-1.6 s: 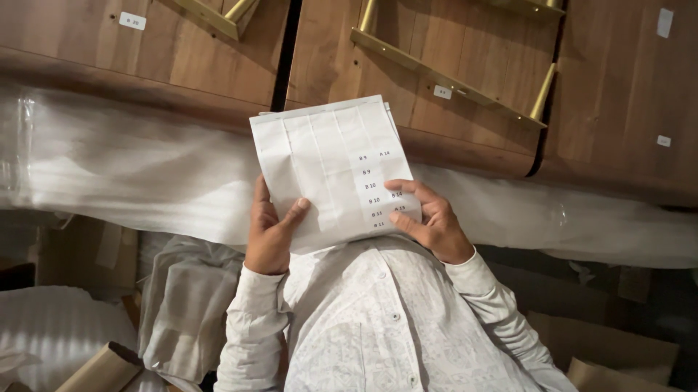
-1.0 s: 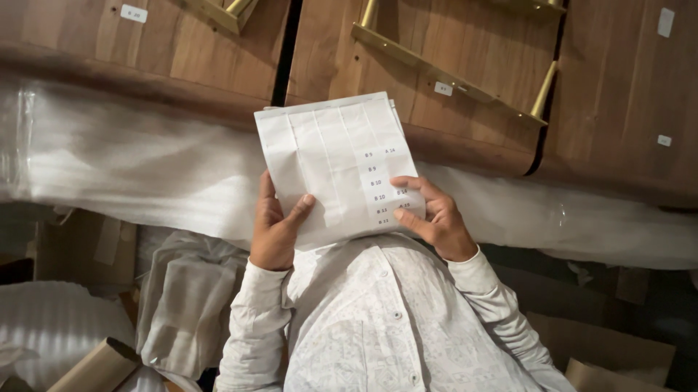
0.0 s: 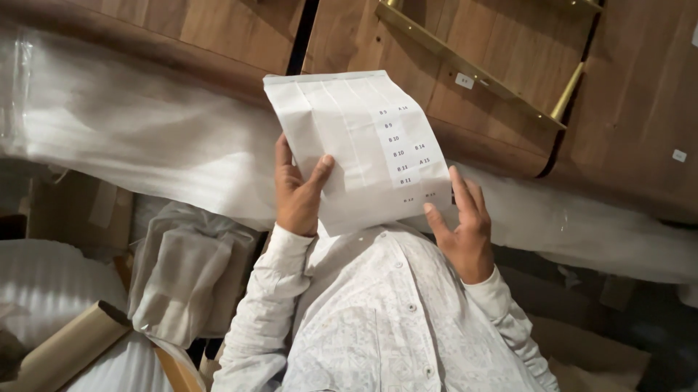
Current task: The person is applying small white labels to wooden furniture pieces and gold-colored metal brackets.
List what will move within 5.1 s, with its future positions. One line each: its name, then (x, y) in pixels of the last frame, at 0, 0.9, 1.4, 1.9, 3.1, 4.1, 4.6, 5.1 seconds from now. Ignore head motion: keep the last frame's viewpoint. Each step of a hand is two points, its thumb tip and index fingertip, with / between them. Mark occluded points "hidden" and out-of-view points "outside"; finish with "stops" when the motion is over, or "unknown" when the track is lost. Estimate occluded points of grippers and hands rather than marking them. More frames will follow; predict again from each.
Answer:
stack of white label sheets: (362, 150) (364, 148) (362, 152) (361, 156) (361, 147) (362, 145) (364, 140) (362, 133)
left hand: (332, 159)/(305, 126) (336, 159)/(311, 132) (328, 158)/(306, 136) (314, 157)/(304, 137) (317, 157)/(309, 135) (316, 154)/(309, 134) stops
right hand: (427, 207)/(454, 168) (428, 199)/(441, 172) (431, 194)/(452, 160) (432, 189)/(439, 177) unknown

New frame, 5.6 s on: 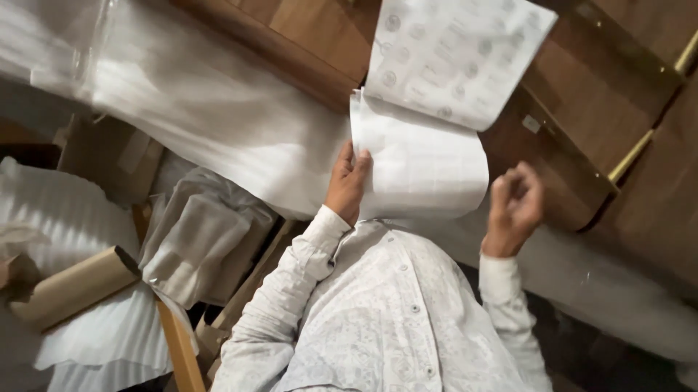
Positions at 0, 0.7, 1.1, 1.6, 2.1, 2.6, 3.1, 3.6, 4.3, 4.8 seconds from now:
stack of white label sheets: (419, 152) (423, 168) (426, 169) (426, 169) (430, 158) (423, 155) (429, 163) (448, 166) (445, 161) (454, 169)
left hand: (368, 153)/(369, 137) (370, 152)/(373, 137) (372, 154)/(373, 136) (371, 155)/(373, 138) (371, 155)/(370, 136) (375, 159)/(374, 140) (379, 168)/(380, 146) (394, 188)/(395, 158) (414, 188)/(382, 131) (408, 204)/(386, 147)
right hand: (497, 180)/(510, 167) (474, 238)/(478, 235) (472, 236)/(485, 223) (490, 233)/(495, 230) (596, 62)/(593, 52) (534, 19)/(539, 24) (481, 158)/(513, 135) (493, 156)/(541, 115) (483, 179)/(516, 137) (505, 164)/(531, 121)

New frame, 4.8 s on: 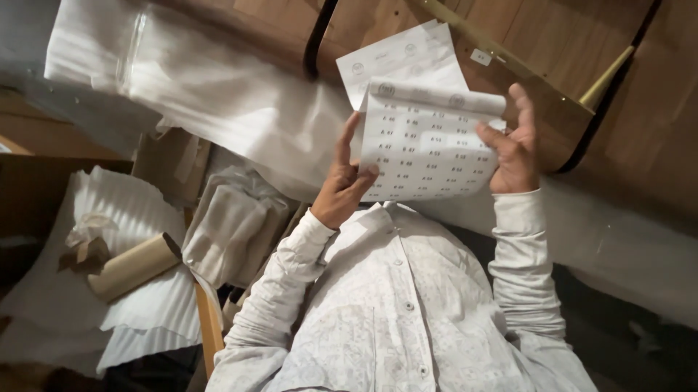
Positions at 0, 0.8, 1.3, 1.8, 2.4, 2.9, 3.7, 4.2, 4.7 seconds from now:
stack of white label sheets: (425, 136) (404, 177) (402, 177) (402, 175) (396, 166) (394, 153) (390, 154) (406, 159) (416, 154)
left hand: (375, 169)/(352, 115) (332, 158)/(333, 134) (360, 174)/(354, 139) (372, 178)/(366, 139) (366, 157)/(367, 120) (362, 141)/(370, 107) (362, 139)/(369, 108) (379, 145)/(382, 115) (388, 145)/(387, 114)
right hand: (480, 129)/(511, 86) (471, 187)/(471, 149) (469, 192)/(470, 163) (464, 195)/(467, 173) (454, 192)/(460, 176) (442, 192)/(449, 179) (438, 189)/(444, 182) (460, 183)/(466, 177) (509, 182)/(514, 176)

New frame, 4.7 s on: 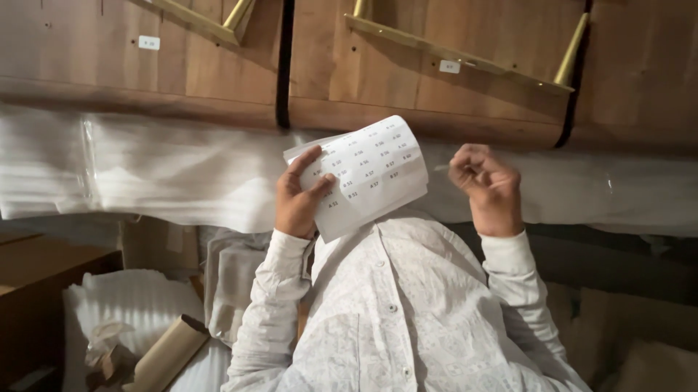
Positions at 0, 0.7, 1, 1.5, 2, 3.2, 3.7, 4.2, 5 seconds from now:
gold metal bracket with legs: (456, 57) (456, 57) (456, 57) (456, 57) (456, 57) (465, 54) (461, 44) (458, 34) (460, 37)
small white label: (442, 168) (483, 75) (482, 64) (483, 64) (476, 62) (484, 62) (481, 50) (477, 39) (482, 41)
right hand: (449, 175)/(452, 167) (479, 82)/(505, 57) (481, 70)/(507, 52) (483, 68)/(506, 55) (475, 67)/(501, 53) (488, 62)/(497, 65) (464, 46)/(485, 51) (482, 48)/(485, 38) (463, 79)/(464, 76)

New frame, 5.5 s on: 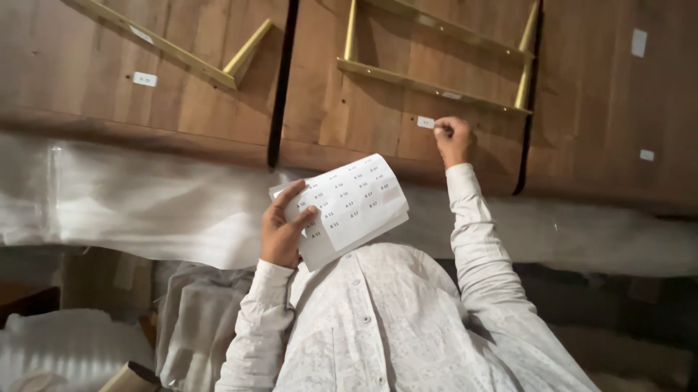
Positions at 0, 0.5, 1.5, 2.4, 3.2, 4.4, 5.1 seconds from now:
stack of white label sheets: (346, 209) (346, 210) (346, 213) (349, 212) (357, 215) (366, 224) (367, 224)
left hand: (317, 211)/(307, 185) (316, 214)/(306, 188) (316, 218)/(303, 193) (317, 219)/(304, 194) (329, 218)/(317, 190) (344, 223)/(335, 191) (345, 222)/(335, 190)
right hand: (430, 136)/(432, 128) (437, 124)/(437, 116) (427, 117)/(426, 117) (421, 119)/(419, 115) (468, 252)/(466, 245) (424, 216)/(423, 196) (423, 216)/(427, 208)

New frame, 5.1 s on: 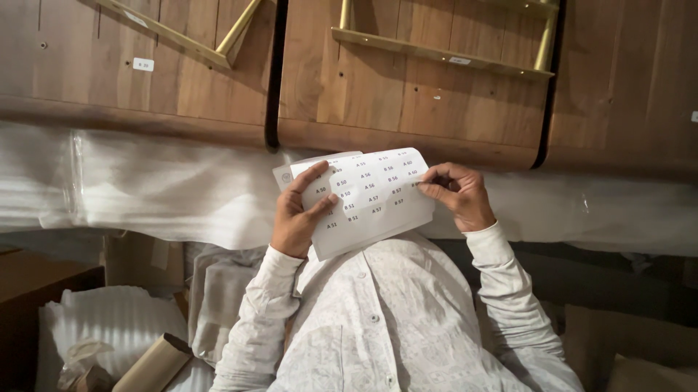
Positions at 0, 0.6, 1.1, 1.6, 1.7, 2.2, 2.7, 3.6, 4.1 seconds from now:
stack of white label sheets: (361, 200) (353, 196) (344, 189) (332, 184) (331, 183) (326, 180) (330, 176) (341, 179) (346, 169)
small white label: hidden (451, 105) (447, 96) (458, 95) (460, 96) (462, 98) (450, 96) (420, 90) (420, 90)
left hand: (337, 198)/(327, 165) (321, 200)/(309, 170) (308, 194)/(299, 167) (298, 188)/(292, 162) (296, 187)/(290, 161) (293, 184)/(287, 159) (295, 183)/(289, 157) (317, 184)/(309, 153) (321, 171)/(312, 141)
right hand: (421, 190)/(425, 182) (457, 112)/(462, 100) (456, 100)/(469, 93) (464, 97)/(481, 89) (466, 97)/(482, 89) (470, 101)/(492, 104) (478, 97)/(491, 105) (398, 166)/(394, 143) (400, 153)/(399, 141)

